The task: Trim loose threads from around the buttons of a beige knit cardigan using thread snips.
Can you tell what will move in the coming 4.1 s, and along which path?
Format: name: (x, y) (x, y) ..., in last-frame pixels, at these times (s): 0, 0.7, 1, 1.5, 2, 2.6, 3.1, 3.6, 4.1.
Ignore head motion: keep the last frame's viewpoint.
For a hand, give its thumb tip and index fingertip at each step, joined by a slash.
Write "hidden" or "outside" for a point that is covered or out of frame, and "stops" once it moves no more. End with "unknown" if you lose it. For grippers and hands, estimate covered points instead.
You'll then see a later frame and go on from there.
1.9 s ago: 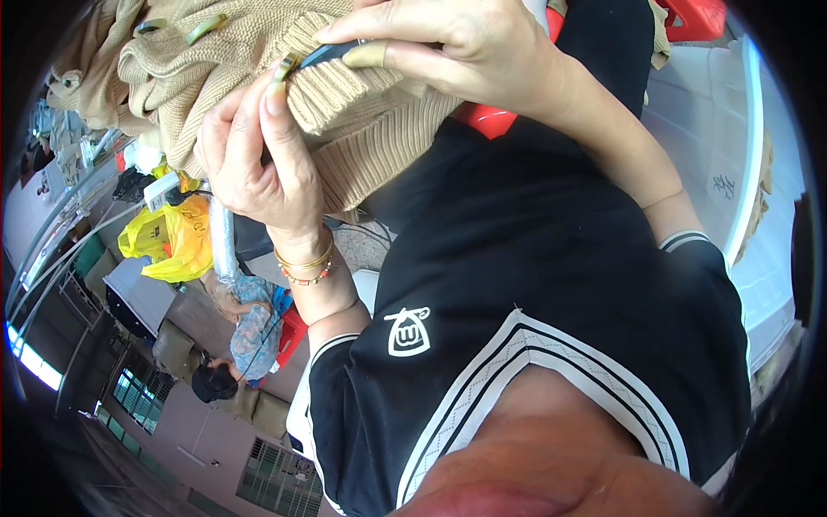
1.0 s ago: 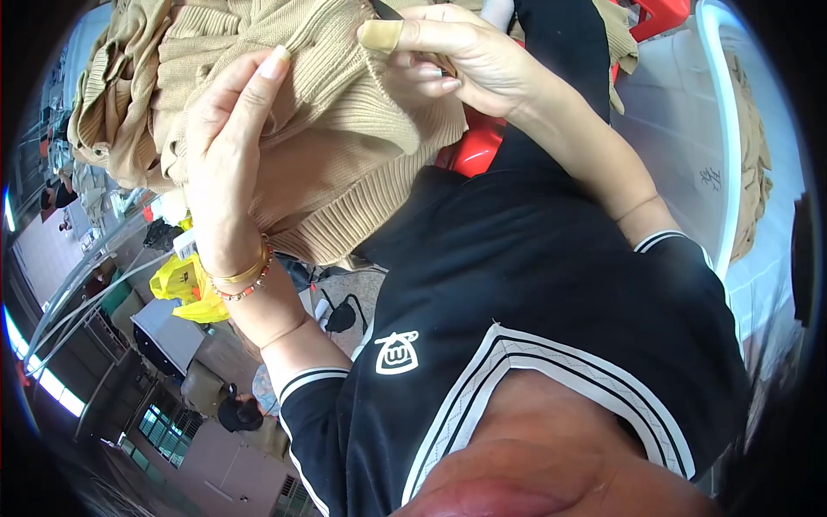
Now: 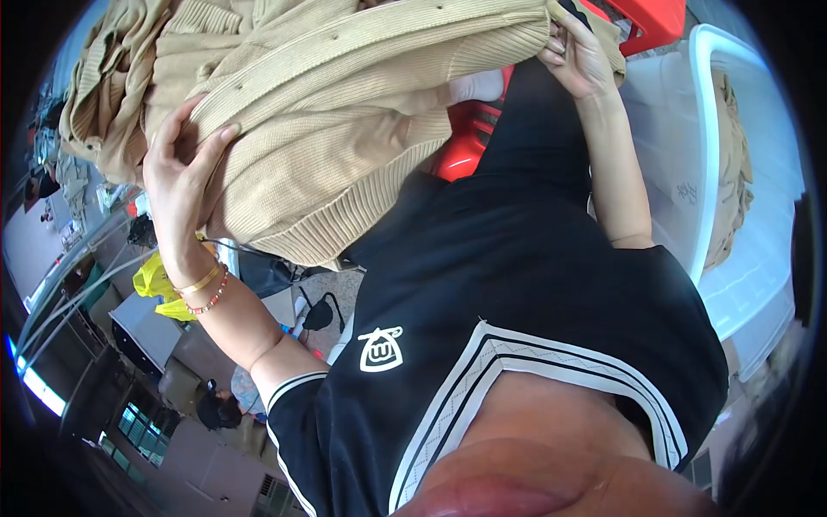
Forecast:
metal thread snips: hidden (548, 27) (562, 37) (548, 33) outside (301, 80) (329, 80) hidden hidden
beige knit cardigan: (336, 136) (193, 77) hidden hidden hidden hidden hidden hidden hidden
beige knit cardigan: hidden hidden outside (161, 61) (132, 107) (275, 72) (315, 65) (278, 23) outside
right hand: (569, 8)/(561, 14) (525, 39)/(512, 18) (542, 47)/(531, 28) (540, 40)/(519, 30) (504, 7)/outside (305, 119)/(279, 90) (321, 130)/(326, 111) outside unknown

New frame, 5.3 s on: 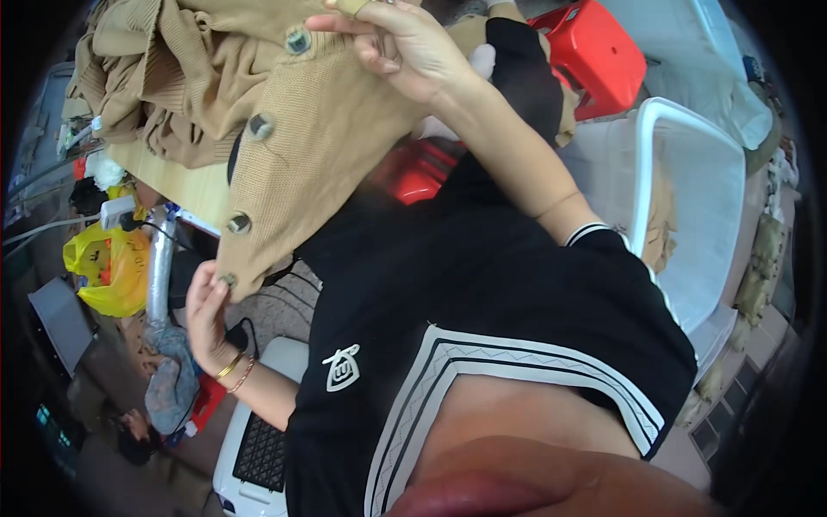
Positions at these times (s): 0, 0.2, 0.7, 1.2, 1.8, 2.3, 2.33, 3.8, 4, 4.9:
metal thread snips: hidden hidden (389, 42) (365, 42) (339, 42) (330, 28) (328, 28) (327, 121) (326, 123) (299, 126)
beige knit cardigan: (317, 123) (311, 113) (313, 113) (317, 111) (316, 109) (314, 108) (313, 108) (303, 161) (303, 159) (282, 168)
left hand: (222, 287)/(224, 271) (206, 237)/(205, 227) (284, 71)/(263, 54) (282, 64)/(276, 58) (275, 37)/(271, 29) (266, 30)/(264, 29) (267, 30)/(263, 29) (296, 147)/(263, 133) (282, 140)/(261, 131) (243, 138)/(242, 132)
right hand: (358, 2)/(349, 14) outside/(376, 8) (377, 51)/(379, 24) (370, 54)/(370, 22) (350, 55)/(348, 28) (343, 36)/(343, 15) (344, 35)/(344, 13) (336, 135)/(313, 96) (331, 141)/(309, 106) (308, 137)/(282, 112)

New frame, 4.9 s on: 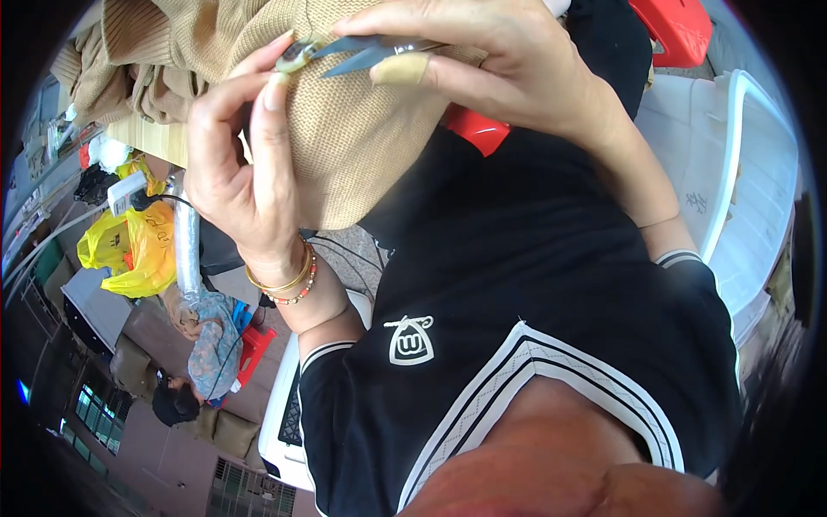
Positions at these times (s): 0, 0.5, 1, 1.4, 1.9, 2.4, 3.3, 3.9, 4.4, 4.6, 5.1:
metal thread snips: (370, 50) (360, 35) (349, 25) (330, 24) (310, 28) (367, 31) (367, 56) (367, 75) (326, 128) (312, 140) (344, 142)
beige knit cardigan: (342, 116) (363, 107) (352, 101) (347, 106) (344, 108) (357, 119) (359, 131) (364, 140) (352, 164) (351, 175) (363, 174)
left hand: (273, 78)/(270, 69) (269, 54)/(264, 42) (260, 61)/(255, 49) (254, 63)/(247, 50) (252, 58)/(246, 44) (177, 123)/(181, 98) (325, 146)/(288, 121) (288, 128)/(278, 111) (284, 156)/(262, 152) (288, 159)/(272, 157) (284, 155)/(277, 132)
right hand: (384, 67)/(340, 28) (387, 52)/(363, 6) (392, 33)/outside (377, 28)/(295, 1) (362, 27)/(283, 19) (387, 12)/outside (405, 8)/outside (399, 91)/(345, 44) (357, 98)/(332, 94) (352, 95)/(324, 94) (358, 116)/(305, 112)

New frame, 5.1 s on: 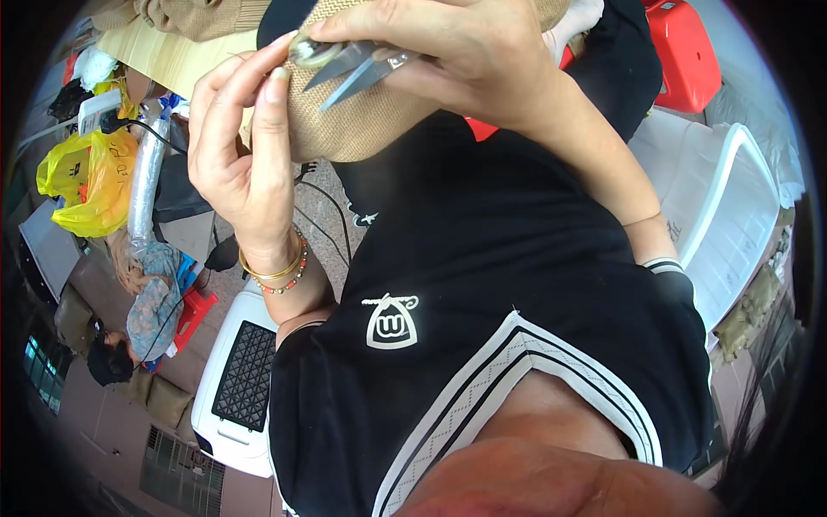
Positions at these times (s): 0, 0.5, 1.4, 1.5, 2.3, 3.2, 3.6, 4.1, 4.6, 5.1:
metal thread snips: (362, 66) (392, 1) outside outside (406, 25) (424, 20) outside outside outside outside
beige knit cardigan: (368, 110) (387, 79) (389, 82) (387, 84) (384, 86) (387, 90) (416, 49) (418, 3) (413, 31) (410, 19)
left hand: (282, 74)/(284, 46) (314, 55)/(303, 40) (308, 61)/(296, 44) (308, 61)/(295, 45) (288, 34)/(284, 24) (240, 106)/(252, 84) (263, 118)/(253, 76) (268, 32)/(271, 5) (325, 2)/outside outside
right hand: (383, 46)/(334, 19) (386, 14)/outside (403, 15)/outside (402, 14)/outside (421, 48)/outside (413, 36)/outside outside unknown

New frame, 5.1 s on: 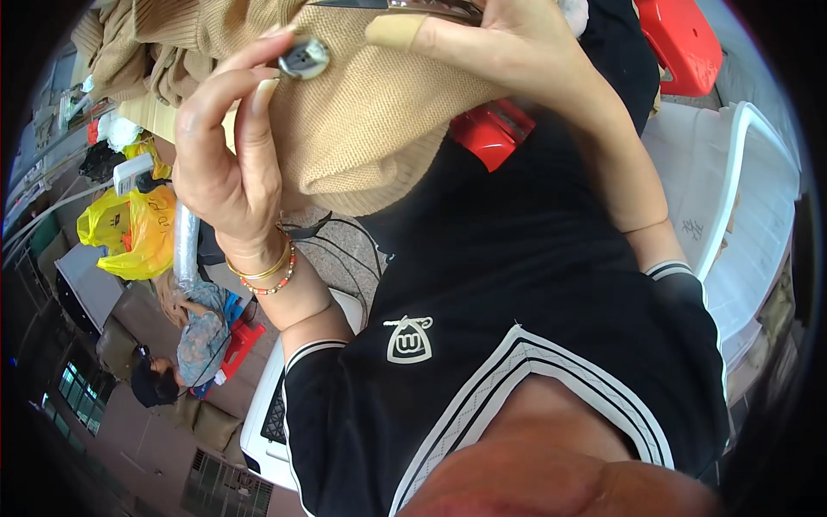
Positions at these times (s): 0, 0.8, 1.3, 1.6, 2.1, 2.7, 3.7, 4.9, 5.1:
metal thread snips: (394, 4) (318, 37) (310, 44) (311, 51) hidden hidden (348, 99) (275, 76) (274, 78)
beige knit cardigan: (368, 103) (348, 113) (354, 115) (359, 115) (352, 109) (337, 138) (343, 139) (326, 126) (330, 127)
left hand: (271, 77)/(261, 63) (244, 60)/(238, 50) (243, 55)/(245, 45) (254, 53)/(255, 40) (204, 94)/(192, 81) (244, 180)/(223, 151) (268, 113)/(247, 109) (227, 93)/(219, 85) (230, 90)/(222, 81)
right hand: (375, 30)/outside (376, 14)/(318, 2) (363, 15)/(312, 6) (372, 21)/(319, 16) (373, 22)/outside outside (379, 83)/(332, 65) (320, 35)/(271, 30) (320, 36)/(273, 32)

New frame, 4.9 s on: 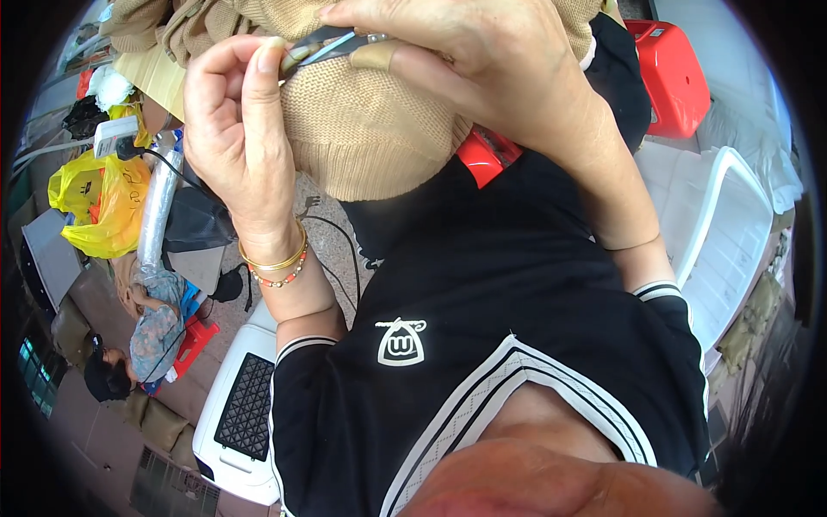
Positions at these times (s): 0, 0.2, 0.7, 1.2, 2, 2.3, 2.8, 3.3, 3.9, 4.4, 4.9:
metal thread snips: (333, 44) (329, 47) (321, 50) (318, 57) (318, 56) (314, 59) (329, 61) hidden hidden (406, 79) (394, 61)
beige knit cardigan: (368, 110) (371, 113) (370, 115) (373, 118) (376, 114) (376, 118) (381, 121) (381, 120) (388, 112) (420, 116) (419, 109)
left hand: (267, 51)/(258, 40) (270, 48)/(262, 38) (274, 49)/(267, 38) (268, 63)/(266, 46) (257, 66)/(258, 49) (258, 67)/(255, 50) (246, 66)/(246, 52) (259, 160)/(249, 123) (338, 144)/(292, 129) (362, 91)/(334, 52) (345, 92)/(314, 61)
right hand: (390, 18)/outside (388, 19)/outside (385, 17)/(341, 5) (383, 21)/(337, 12) (397, 29)/(352, 9) (392, 34)/(351, 14) (388, 60)/(354, 30) (429, 15)/outside (432, 3)/outside (410, 89)/(349, 48) (400, 65)/(367, 29)

